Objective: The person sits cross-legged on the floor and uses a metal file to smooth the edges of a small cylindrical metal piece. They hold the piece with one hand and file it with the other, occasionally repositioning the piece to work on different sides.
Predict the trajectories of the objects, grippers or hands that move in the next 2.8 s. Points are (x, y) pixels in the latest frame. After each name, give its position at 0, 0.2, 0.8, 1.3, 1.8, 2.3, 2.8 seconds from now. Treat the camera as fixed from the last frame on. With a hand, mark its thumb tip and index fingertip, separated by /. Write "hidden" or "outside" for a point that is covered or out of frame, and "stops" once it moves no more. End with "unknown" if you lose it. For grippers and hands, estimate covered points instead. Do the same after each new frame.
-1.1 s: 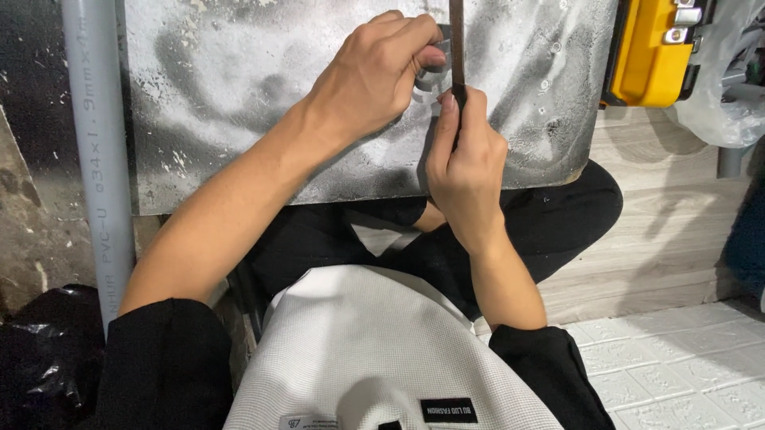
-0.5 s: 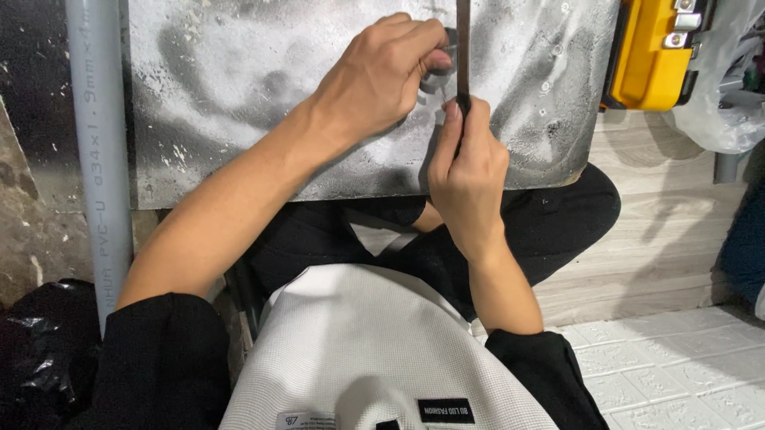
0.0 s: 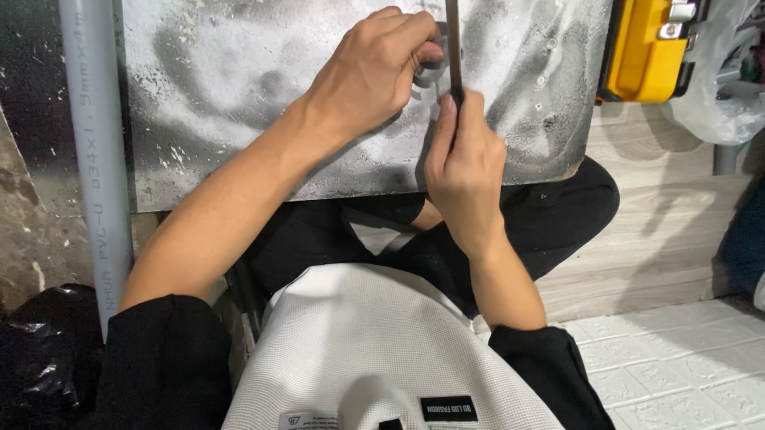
long metal file with black handle: (454, 54) (454, 64) (453, 63) (449, 63) (521, 89) (467, 144) (469, 143)
small gray cylindrical piece: (432, 51) (429, 50) (431, 55) (427, 30) (431, 23) stops
left hand: (422, 48)/(420, 58) (423, 48)/(420, 60) (419, 52)/(421, 61) (416, 39)/(414, 54) (450, 67)/(427, 19) (443, 62)/outside (438, 53)/(432, 21)
right hand: (447, 107)/(440, 114) (450, 113)/(441, 116) (448, 118)/(442, 118) (447, 119)/(442, 126) (503, 169)/(504, 154) (478, 236)/(477, 221) (478, 235)/(478, 221)

